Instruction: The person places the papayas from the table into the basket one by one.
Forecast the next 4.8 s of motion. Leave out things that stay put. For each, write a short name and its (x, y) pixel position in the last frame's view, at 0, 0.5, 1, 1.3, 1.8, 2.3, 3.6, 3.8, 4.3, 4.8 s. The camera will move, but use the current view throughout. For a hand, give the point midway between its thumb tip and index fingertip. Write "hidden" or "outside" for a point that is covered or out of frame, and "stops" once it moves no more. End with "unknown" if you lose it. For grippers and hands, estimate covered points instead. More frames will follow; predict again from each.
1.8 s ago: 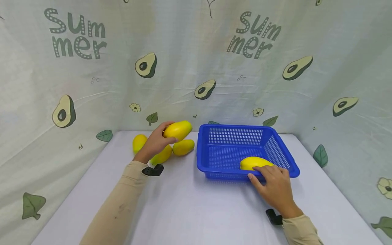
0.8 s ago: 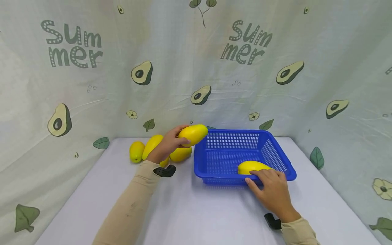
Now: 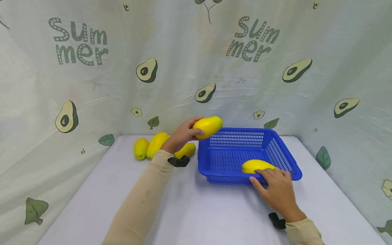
yellow papaya: (208, 127) (217, 126) (224, 126) (228, 127) (236, 127) (241, 130) (249, 128) (253, 128) (254, 144) (254, 144)
left hand: (206, 125) (217, 125) (225, 125) (229, 125) (237, 125) (242, 128) (253, 128) (257, 128) (261, 127) (239, 123)

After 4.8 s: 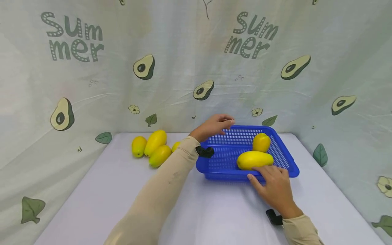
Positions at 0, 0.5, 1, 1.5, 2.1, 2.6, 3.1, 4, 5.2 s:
left hand: (237, 121) (228, 125) (221, 129) (207, 135) (189, 143) (181, 148) (170, 148) (149, 152) (154, 160)

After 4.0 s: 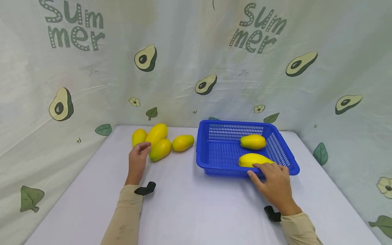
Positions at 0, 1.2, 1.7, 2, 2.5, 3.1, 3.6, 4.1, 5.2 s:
left hand: (149, 146) (154, 154) (155, 153) (155, 154) (154, 154) (148, 150) (148, 149) stops

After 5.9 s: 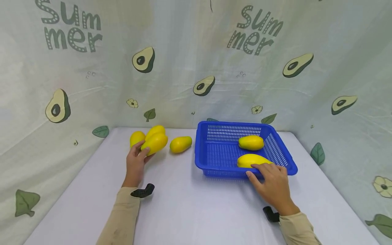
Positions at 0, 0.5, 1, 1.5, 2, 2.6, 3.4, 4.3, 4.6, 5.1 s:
yellow papaya: (154, 144) (162, 139) (172, 133) (182, 127) (195, 126) (202, 122) (218, 121) (227, 119) (232, 120) (235, 122)
left hand: (145, 144) (155, 140) (166, 132) (178, 124) (192, 122) (200, 118) (216, 115) (226, 113) (232, 114) (233, 115)

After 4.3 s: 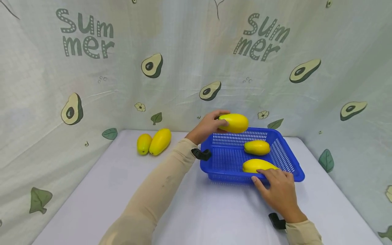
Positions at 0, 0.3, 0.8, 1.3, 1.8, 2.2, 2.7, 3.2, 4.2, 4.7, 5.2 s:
yellow papaya: (233, 123) (238, 124) (241, 126) (246, 125) (253, 124) (257, 127) (261, 128) (263, 156) stops
left hand: (232, 118) (238, 118) (239, 120) (243, 119) (251, 118) (256, 121) (260, 121) (246, 124) (217, 128) (199, 131) (172, 138)

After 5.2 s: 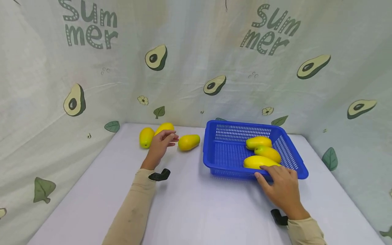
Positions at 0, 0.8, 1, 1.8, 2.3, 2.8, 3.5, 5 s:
left hand: (175, 133) (148, 132) (141, 134) (139, 137) (139, 136) (139, 132) (144, 136) (131, 136)

